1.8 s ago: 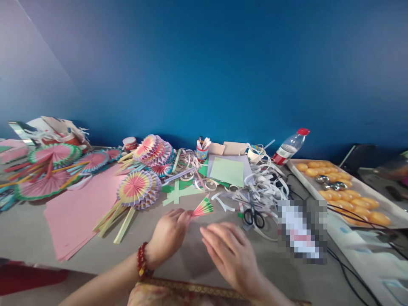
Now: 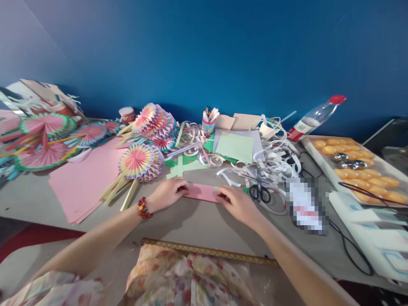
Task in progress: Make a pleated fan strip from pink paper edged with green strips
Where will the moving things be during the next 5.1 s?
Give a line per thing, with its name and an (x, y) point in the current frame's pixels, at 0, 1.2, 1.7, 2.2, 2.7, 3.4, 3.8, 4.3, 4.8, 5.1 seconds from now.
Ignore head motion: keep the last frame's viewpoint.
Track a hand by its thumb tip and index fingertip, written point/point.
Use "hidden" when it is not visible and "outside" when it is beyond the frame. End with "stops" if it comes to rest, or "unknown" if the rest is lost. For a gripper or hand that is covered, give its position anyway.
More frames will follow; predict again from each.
left hand: (189, 189)/(187, 192) (188, 190)/(186, 195) (187, 190)/(186, 195) (186, 191)/(186, 195) (185, 191)/(186, 196) (186, 191)/(186, 196) (186, 191)/(187, 196) (185, 195)/(199, 196) (179, 202)/(191, 196) (176, 206)/(188, 195)
right hand: (218, 196)/(218, 200) (218, 197)/(219, 198) (218, 197)/(219, 198) (218, 197)/(219, 198) (219, 197)/(221, 200) (219, 196)/(220, 199) (220, 197)/(220, 198) (221, 197)/(214, 198) (223, 209)/(216, 198) (227, 212)/(218, 198)

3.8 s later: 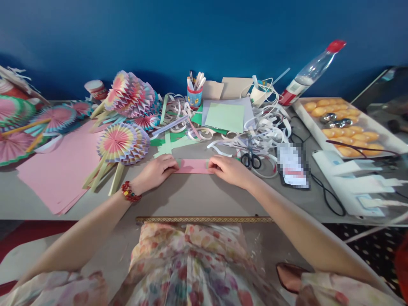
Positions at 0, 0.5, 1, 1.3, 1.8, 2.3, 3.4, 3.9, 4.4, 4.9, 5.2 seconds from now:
pink paper with green edges: (194, 166) (194, 165) (194, 166) (193, 166) (195, 163) (193, 165) (197, 150) (201, 161) (194, 169) (191, 168) (191, 169)
left hand: (176, 167)/(178, 172) (175, 171)/(190, 171) (170, 179)/(183, 172) (168, 184)/(178, 171) (193, 188)/(197, 168) (200, 203)/(201, 167) (185, 161)/(189, 162) (185, 163)/(191, 161) (179, 176)/(184, 175) (176, 172)/(178, 175) (172, 173)/(176, 175)
right hand: (212, 169)/(211, 170) (212, 169)/(206, 171) (215, 180)/(207, 170) (219, 182)/(209, 171) (215, 178)/(209, 171) (213, 174)/(209, 172) (210, 165)/(212, 143) (215, 163)/(211, 167) (213, 174)/(210, 179) (208, 173)/(206, 177) (209, 177)/(205, 178)

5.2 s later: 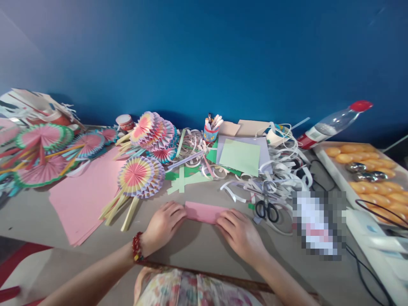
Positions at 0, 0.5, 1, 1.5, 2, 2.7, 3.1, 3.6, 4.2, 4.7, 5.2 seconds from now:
left hand: (185, 216)/(188, 217) (189, 218)/(193, 219) (189, 214)/(193, 215) (192, 208)/(191, 213) (192, 208)/(191, 211) stops
right hand: (221, 225)/(217, 225) (224, 225)/(220, 226) (226, 223)/(223, 226) (225, 216)/(223, 220) (223, 217)/(223, 219) (221, 215)/(222, 216) (221, 213)/(223, 213) (222, 213)/(223, 212) (222, 214)/(223, 215) (222, 215)/(223, 215) (225, 217)/(225, 217)

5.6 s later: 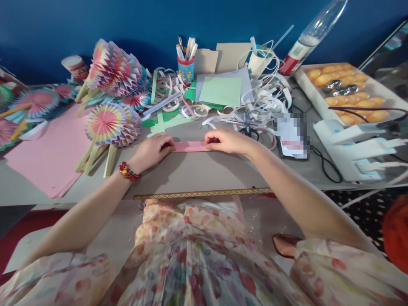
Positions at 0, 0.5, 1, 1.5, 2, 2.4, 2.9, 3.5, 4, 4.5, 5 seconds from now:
pink paper with green edges: (190, 146) (190, 147) (191, 146) (190, 145) (192, 146) (191, 145) (192, 145) (179, 133) (196, 129) (193, 138) (193, 149)
left hand: (173, 147)/(173, 149) (174, 147)/(173, 148) (174, 147)/(173, 148) (175, 145)/(173, 148) (170, 151)/(190, 149) (158, 153)/(175, 149) (164, 154)/(176, 147) (179, 143)/(189, 143) (183, 138)/(185, 142) (180, 142)/(180, 144) (178, 153)/(179, 154)
right hand: (208, 147)/(208, 148) (208, 147)/(209, 148) (208, 147)/(210, 149) (207, 146)/(206, 148) (208, 149)/(195, 151) (220, 149)/(208, 148) (213, 148)/(209, 149) (206, 144)/(203, 148) (205, 138)/(196, 129) (207, 140)/(205, 145) (211, 151)/(208, 155)

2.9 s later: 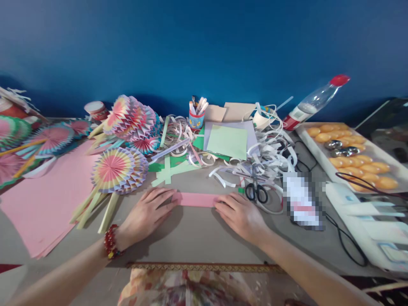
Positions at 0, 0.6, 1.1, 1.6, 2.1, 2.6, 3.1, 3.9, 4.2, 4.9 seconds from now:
pink paper with green edges: (198, 200) (186, 190) (204, 192) (200, 201) (198, 206) (198, 205) (196, 203) stops
left hand: (167, 209)/(180, 201) (187, 215)/(196, 205) (190, 201)/(191, 203) (187, 207)/(186, 204) (183, 211)/(183, 210) (183, 207)/(183, 207) (182, 200)/(183, 203) (178, 199)/(178, 201) stops
right hand: (220, 208)/(215, 206) (213, 209)/(210, 212) (215, 215)/(207, 208) (215, 206)/(213, 207) (218, 212)/(215, 214) (216, 208)/(215, 211) (208, 202)/(209, 204) stops

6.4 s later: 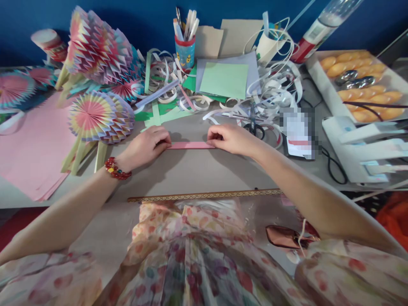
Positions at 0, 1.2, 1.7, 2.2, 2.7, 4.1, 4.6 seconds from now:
left hand: (169, 142)/(168, 146) (171, 142)/(169, 146) (170, 142)/(175, 142) (165, 149)/(179, 147) (160, 153)/(171, 146) (168, 153)/(173, 154) (172, 152)/(179, 150)
right hand: (210, 142)/(211, 143) (211, 144)/(212, 144) (209, 142)/(210, 145) (216, 150)/(205, 146) (221, 153)/(209, 146) (216, 152)/(208, 155) (211, 153)/(201, 153)

